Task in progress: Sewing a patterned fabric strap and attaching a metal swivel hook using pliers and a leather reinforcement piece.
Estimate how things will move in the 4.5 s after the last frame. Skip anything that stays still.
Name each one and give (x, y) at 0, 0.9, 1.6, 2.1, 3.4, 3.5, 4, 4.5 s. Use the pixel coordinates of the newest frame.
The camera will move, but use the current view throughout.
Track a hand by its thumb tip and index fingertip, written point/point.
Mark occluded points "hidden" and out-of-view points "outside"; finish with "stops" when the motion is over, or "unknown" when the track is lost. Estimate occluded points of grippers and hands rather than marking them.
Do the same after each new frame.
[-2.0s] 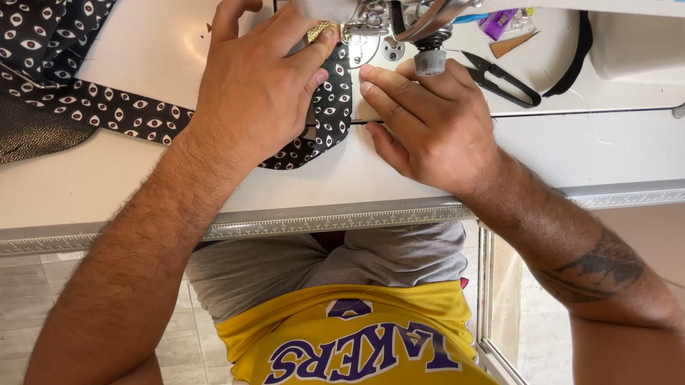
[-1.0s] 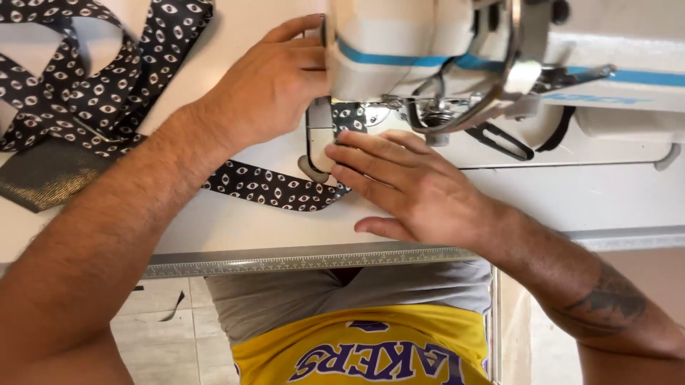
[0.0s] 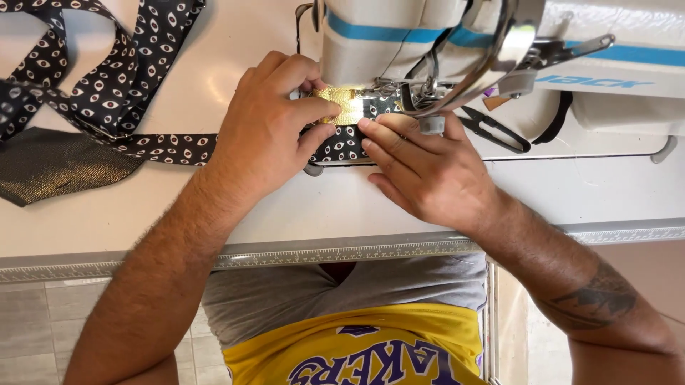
left hand: (332, 127)/(333, 112) (342, 123)/(331, 112) (336, 131)/(337, 115) (349, 153)/(341, 117) (354, 154)/(342, 104) (352, 151)/(342, 104) (350, 145)/(342, 97) (346, 136)/(340, 93)
right hand: (365, 171)/(368, 143) (354, 191)/(368, 146) (359, 193)/(366, 143) (360, 194)/(366, 141) (361, 180)/(366, 129) (364, 179)/(370, 132) (366, 190)/(375, 143) (367, 191)/(376, 142)

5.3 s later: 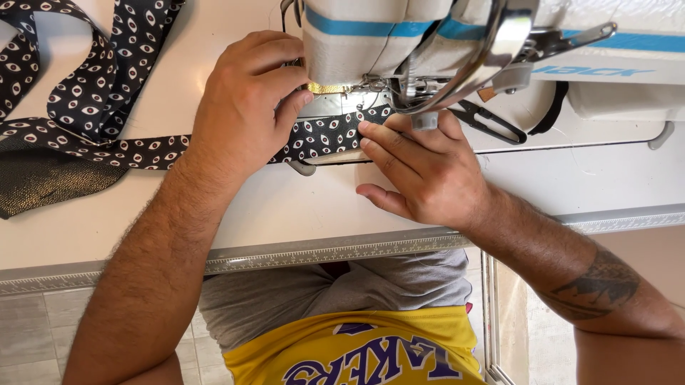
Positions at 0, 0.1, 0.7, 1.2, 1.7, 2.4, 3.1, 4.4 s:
black eye-patterned fabric strap with gold leather ends: (166, 152) (166, 154) (153, 165) (159, 165) (156, 166) (162, 168) stops
left hand: (309, 84)/(309, 78) (307, 82)/(310, 77) (329, 134)/(314, 103) (331, 136)/(333, 126) (330, 127)/(323, 116) (339, 131)/(324, 116) (335, 117)/(323, 98) (336, 101)/(318, 92)
right hand: (354, 187)/(366, 142) (354, 188)/(365, 142) (349, 211)/(351, 152) (363, 193)/(376, 135) (365, 191)/(363, 137) (359, 192)/(361, 134) (361, 186)/(366, 131) (424, 163)/(456, 112)

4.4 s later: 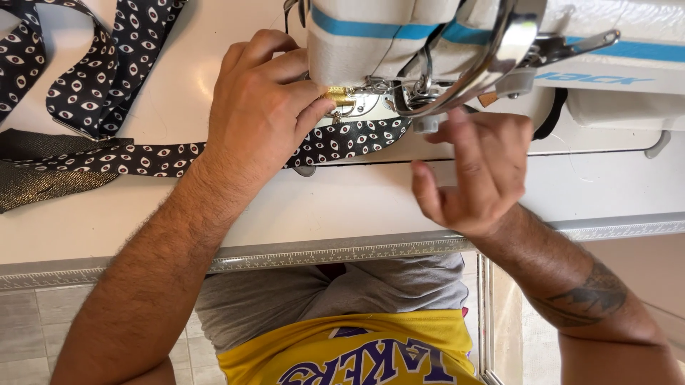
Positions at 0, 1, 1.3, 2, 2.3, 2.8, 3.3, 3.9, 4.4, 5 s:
black eye-patterned fabric strap with gold leather ends: (158, 160) (136, 163) (108, 163) (185, 169) (165, 165) (168, 205) (175, 205) stops
left hand: (335, 103)/(317, 93) (287, 92)/(300, 71) (295, 72)/(309, 60) (320, 134)/(325, 143) (301, 173)/(274, 138) (321, 158)/(327, 138) (345, 125)/(329, 128) (348, 120)/(322, 132) (346, 117)/(319, 131) (331, 149)/(322, 147)
right hand: (422, 167)/(455, 116) (400, 168)/(404, 155) (361, 192)/(360, 155) (393, 126)/(387, 131) (379, 145)/(400, 140) (374, 145)/(369, 140) (378, 142)/(373, 138) (392, 137)/(371, 130) (390, 138)/(371, 135) (371, 166)/(360, 141)

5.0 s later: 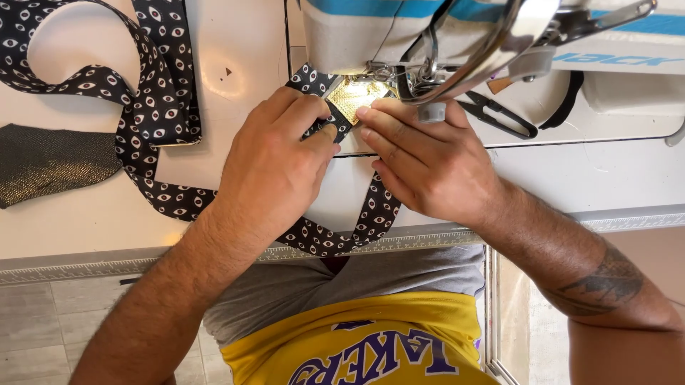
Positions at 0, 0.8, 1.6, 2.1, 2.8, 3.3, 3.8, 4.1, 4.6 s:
black eye-patterned fabric strap with gold leather ends: (177, 200) (170, 200) (163, 199) (160, 200) (158, 200) (160, 203) (165, 201) stops
left hand: (334, 139)/(324, 138) (340, 131)/(318, 122) (336, 129)/(320, 118) (332, 127)/(320, 111) (334, 134)/(321, 119) (341, 130)/(323, 130) (338, 129)/(324, 117) (338, 129)/(323, 120) (329, 126)/(330, 119)
right hand: (375, 157)/(363, 131) (400, 102)/(424, 108) (364, 112)/(363, 121) (507, 61)/(499, 78) (502, 59)/(509, 28) (365, 165)/(368, 126) (362, 169)/(365, 123) (363, 166)/(365, 123) (361, 188)/(354, 138)

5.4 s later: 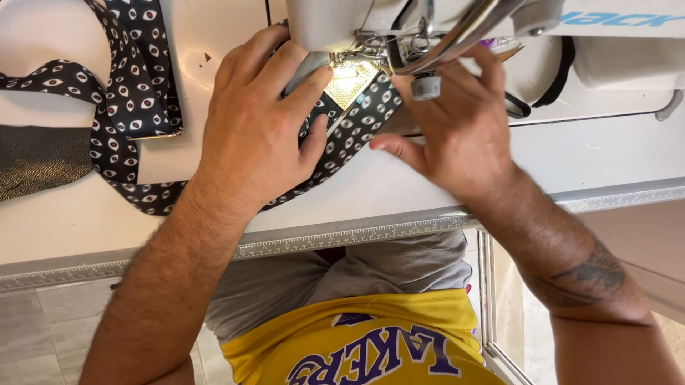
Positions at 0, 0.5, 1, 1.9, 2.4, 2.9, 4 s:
left hand: (321, 115)/(324, 70) (324, 105)/(325, 96) (325, 103)/(324, 95) (321, 92)/(322, 85) (320, 91)/(324, 75) (321, 97)/(324, 69) (317, 88)/(319, 56)
right hand: (370, 149)/(409, 121) (343, 181)/(347, 120) (340, 188)/(344, 117) (339, 184)/(342, 106) (340, 180)/(346, 112) (350, 177)/(364, 115) (393, 133)/(400, 91)

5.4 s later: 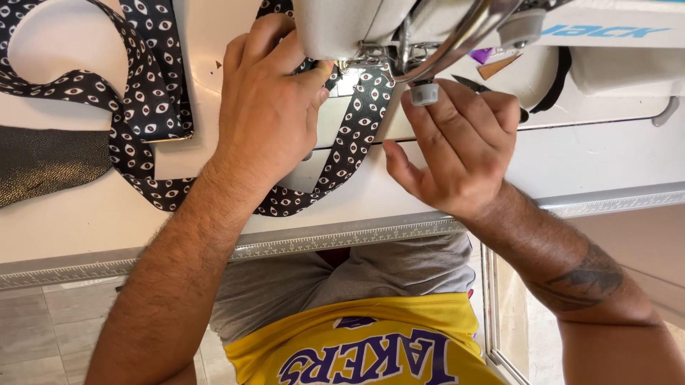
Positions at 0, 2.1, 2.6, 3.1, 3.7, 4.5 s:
black eye-patterned fabric strap with gold leather ends: (168, 194) (127, 174) (220, 193) (240, 217) (270, 215) (285, 233)
black thread snips: (482, 92) (482, 92) (482, 92) (482, 92) (417, 131) (310, 196)
left hand: (318, 93)/(324, 65) (296, 98)/(301, 82) (253, 151)/(248, 141) (214, 220)/(219, 188) (246, 201)/(236, 184) (266, 186)/(266, 193)

